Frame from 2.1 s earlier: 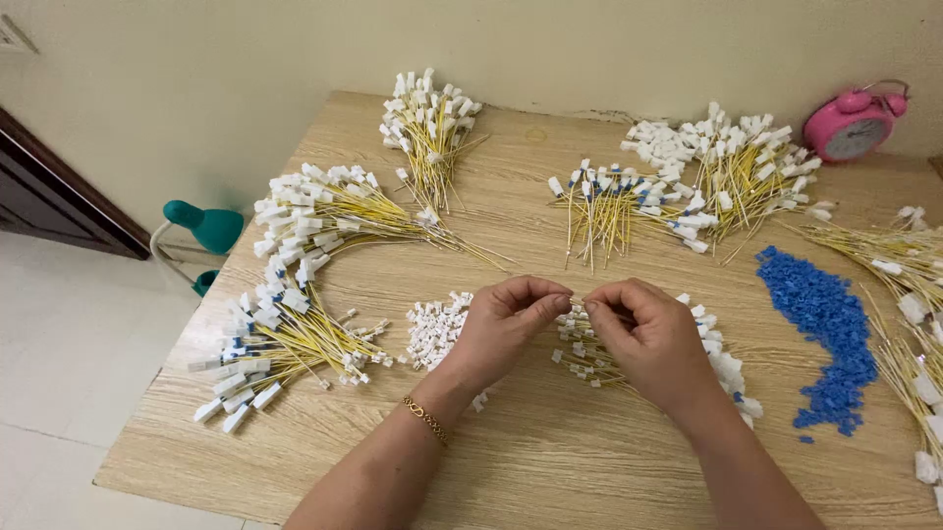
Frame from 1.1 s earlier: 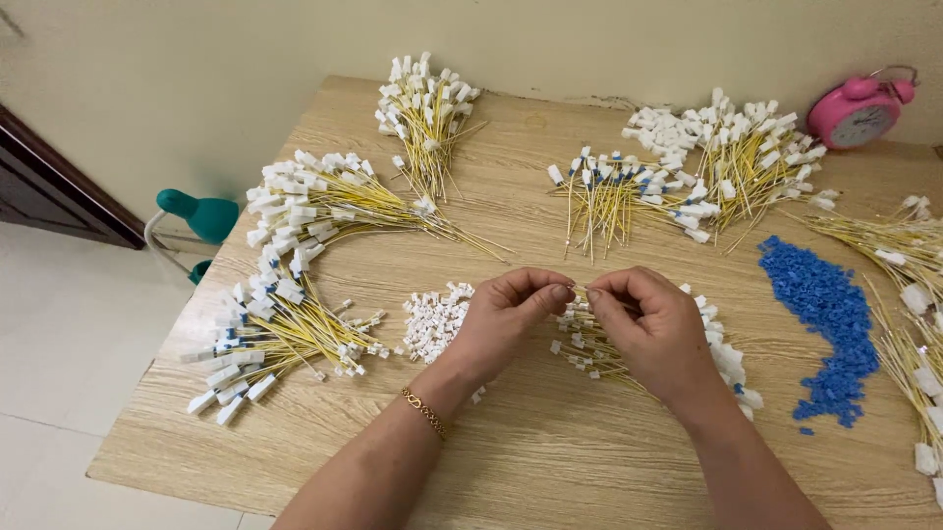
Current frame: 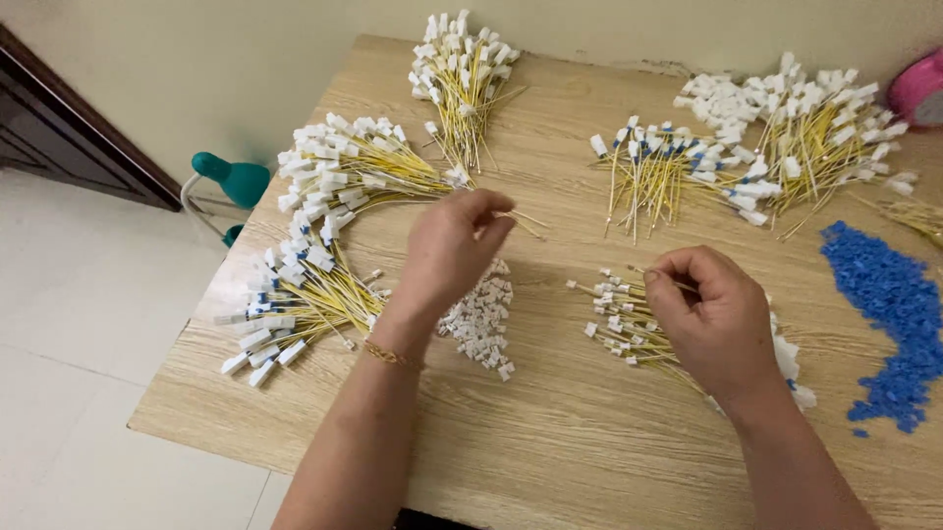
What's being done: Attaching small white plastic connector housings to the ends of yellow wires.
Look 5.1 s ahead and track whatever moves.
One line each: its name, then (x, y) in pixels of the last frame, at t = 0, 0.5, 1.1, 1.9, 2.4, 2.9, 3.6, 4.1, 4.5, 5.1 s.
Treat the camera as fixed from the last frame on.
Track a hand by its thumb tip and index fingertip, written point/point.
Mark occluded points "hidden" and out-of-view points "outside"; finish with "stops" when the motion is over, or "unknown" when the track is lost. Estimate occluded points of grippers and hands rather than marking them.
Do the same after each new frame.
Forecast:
bundle of yellow wires with white connectors: (660, 339) (660, 339) (660, 339) (660, 339) (660, 339) (660, 339) (660, 339) (660, 339) (686, 324) (636, 290)
yellow wire with white connector: (670, 280) (669, 288) (644, 292) (647, 292) (648, 295) (642, 297) (644, 296) hidden hidden hidden
left hand: (515, 216)/(513, 200) (515, 264)/(507, 262) (593, 273)/(598, 271) (594, 275)/(607, 272) (594, 277)/(612, 273) (592, 275)/(608, 272) (593, 279)/(606, 276) (579, 256)/(591, 240) (643, 354)/(646, 286) (638, 368)/(650, 306)
right hand: (651, 280)/(655, 282) (646, 287)/(649, 285) (631, 292)/(633, 293) (633, 292)/(640, 296) (632, 292)/(638, 294) (628, 293)/(639, 293) (620, 290)/(627, 291) (647, 293)/(651, 287) (668, 191)/(669, 184) (633, 140)/(610, 139)

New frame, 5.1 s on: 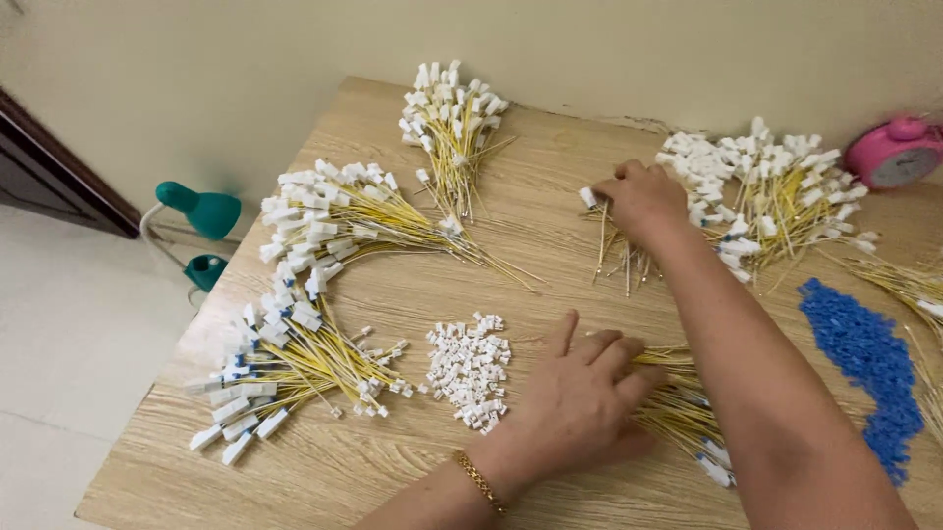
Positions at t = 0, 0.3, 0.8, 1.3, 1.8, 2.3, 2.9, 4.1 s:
bundle of yellow wires with white connectors: (675, 395) (683, 411) (716, 445) (681, 408) (300, 330) (278, 382) (281, 408) (281, 408)
yellow wire with white and blue connector: hidden hidden (808, 310) (794, 317) (776, 309) (754, 327) (697, 382) (668, 367)
left hand: (644, 440)/(653, 374) (651, 453)/(651, 357) (647, 438)/(647, 367) (623, 374)/(620, 363) (348, 375)/(280, 304) (312, 399)/(214, 368) (567, 410)/(557, 359) (652, 371)/(645, 342)
right hand: (619, 195)/(595, 192) (639, 182)/(630, 178) (808, 317)/(809, 301) (787, 326)/(784, 312) (760, 320)/(758, 322) (754, 332)/(753, 330) (680, 385)/(686, 364) (674, 378)/(684, 359)

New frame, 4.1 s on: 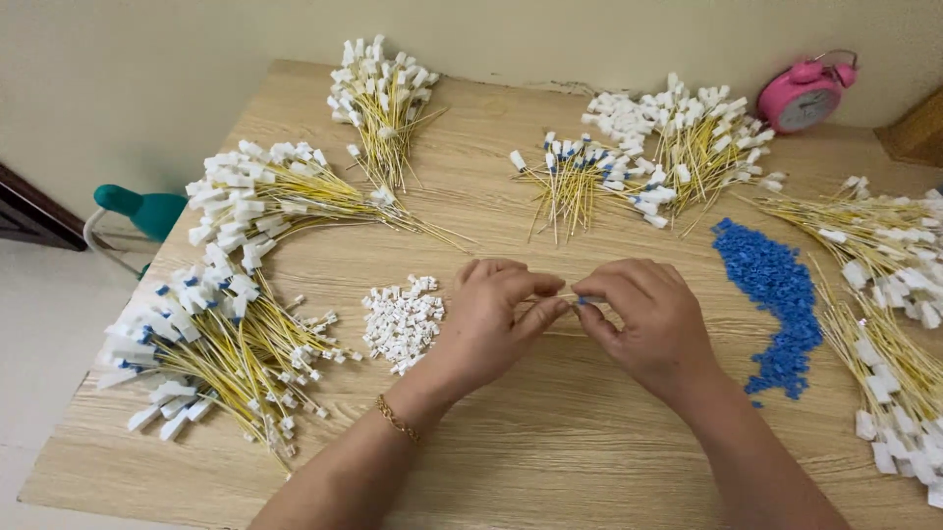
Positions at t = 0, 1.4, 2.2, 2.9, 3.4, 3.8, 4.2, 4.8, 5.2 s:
yellow wire with white and blue connector: (572, 299) (551, 297) (574, 298) (572, 302) (566, 308) stops
left hand: (557, 303)/(551, 279) (524, 299)/(528, 294) (430, 302)/(410, 276) (455, 285)/(447, 284) (512, 297)/(528, 293) (509, 296)/(525, 293) (522, 307)/(530, 309) (522, 308)/(530, 307) (511, 301)/(524, 295)
right hand: (581, 309)/(584, 289) (547, 302)/(543, 296) (558, 300)/(558, 299) (556, 304)/(557, 304) (553, 308)/(557, 312) (552, 309)/(559, 315) (549, 309)/(554, 313) stops

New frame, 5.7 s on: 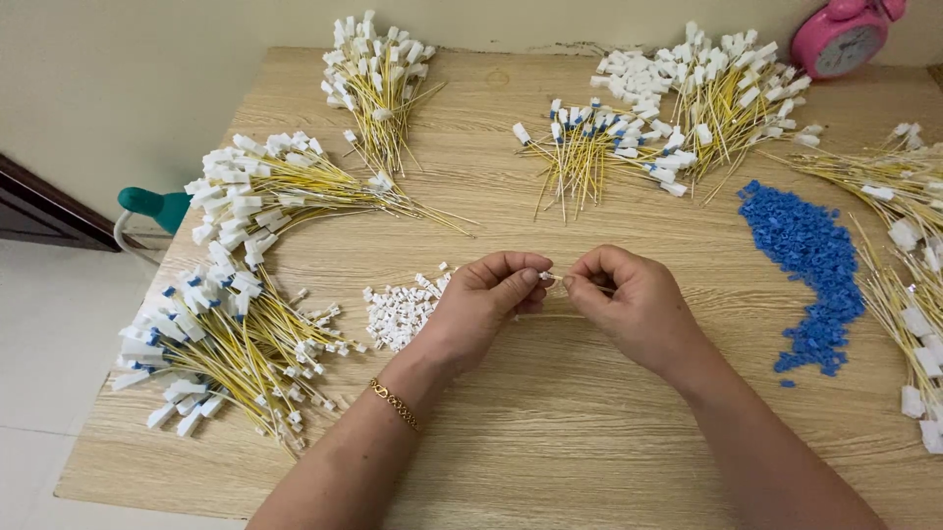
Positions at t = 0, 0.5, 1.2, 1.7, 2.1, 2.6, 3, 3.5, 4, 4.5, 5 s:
yellow wire with white and blue connector: (589, 283) (590, 286) (588, 284) (566, 280) (569, 312) stops
yellow wire with white and blue connector: hidden hidden hidden hidden (559, 151) (608, 89) (615, 185) (555, 257) (550, 264) (586, 232) (566, 266)
small white connector housing: (545, 275) (547, 279) (550, 280) (547, 280) (539, 287) (529, 297) (520, 307) stops
left hand: (529, 273)/(546, 266) (532, 276)/(547, 270) (536, 277)/(548, 271) (538, 283)/(542, 274) (530, 262)/(537, 250) (523, 251)/(524, 222) (521, 245)/(509, 205) (545, 269)/(553, 244) (555, 273)/(561, 254) (519, 256)/(526, 258) (528, 260)/(542, 268)
right hand: (572, 283)/(575, 285) (570, 290)/(578, 289) (566, 288)/(572, 291) (560, 290)/(562, 289) (549, 139)/(556, 144) (599, 71)/(604, 83) (619, 181)/(620, 185) (560, 267)/(557, 253) (580, 274)/(570, 254) (648, 220)/(655, 194) (559, 272)/(561, 266)

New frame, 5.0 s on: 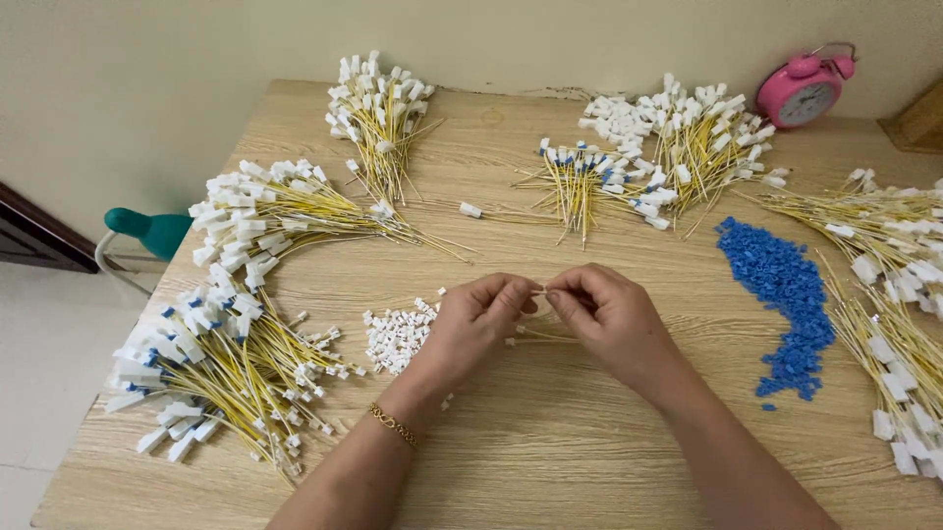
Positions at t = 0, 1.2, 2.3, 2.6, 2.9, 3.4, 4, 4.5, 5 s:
yellow wire with white and blue connector: (560, 293) (564, 297) (577, 302) (575, 304) (576, 307) (579, 306) (580, 308) (568, 309) (560, 319)
left hand: (523, 286)/(536, 294) (530, 292)/(532, 293) (446, 280)/(446, 280) (517, 295)/(522, 283) (526, 303)/(532, 290) (520, 300)/(531, 290) (527, 304)/(536, 294) (526, 301)/(534, 294) (517, 294)/(524, 275)
right hand: (553, 298)/(554, 292) (557, 299)/(557, 297) (566, 299)/(571, 302) (562, 302)/(563, 304) (561, 305)/(562, 307) (560, 306)/(563, 310) (556, 310)/(562, 315) (546, 309)/(551, 317) (546, 280)/(558, 286)

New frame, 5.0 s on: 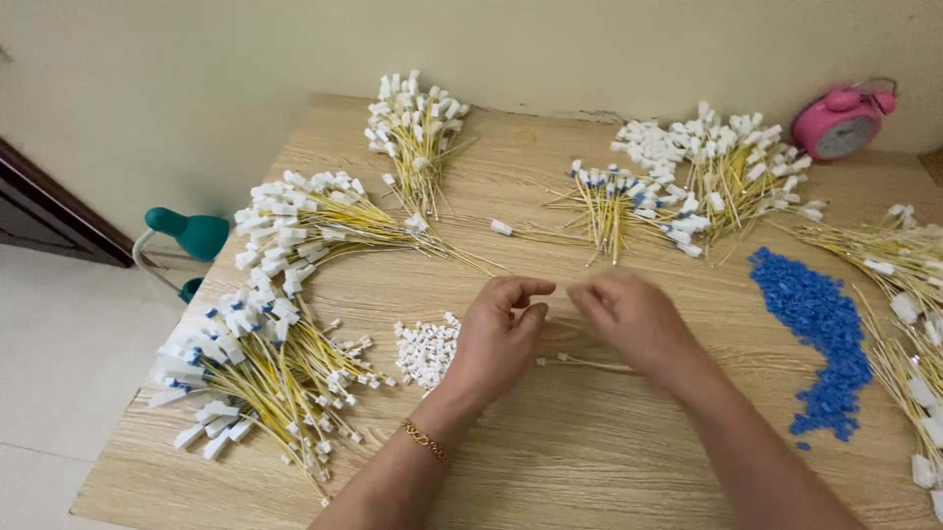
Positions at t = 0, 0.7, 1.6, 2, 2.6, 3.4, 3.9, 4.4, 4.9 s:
yellow wire with white and blue connector: (542, 234) (591, 225) (579, 309) (608, 278) (584, 313) (601, 318) (600, 320) (595, 312) (607, 306)
left hand: (544, 309)/(551, 290) (519, 264)/(499, 229) (571, 314)/(580, 312) (548, 302)/(547, 305) (561, 317)/(563, 315) (557, 315)/(566, 305) (553, 312)/(561, 308) (553, 306)/(555, 311) (476, 347)/(465, 310)
right hand: (572, 295)/(583, 302) (594, 220)/(590, 208) (601, 317)/(592, 300) (678, 265)/(681, 238) (581, 322)/(581, 310) (589, 323)/(584, 320) (589, 323)/(587, 322) (583, 317)/(581, 314) (594, 311)/(594, 313)

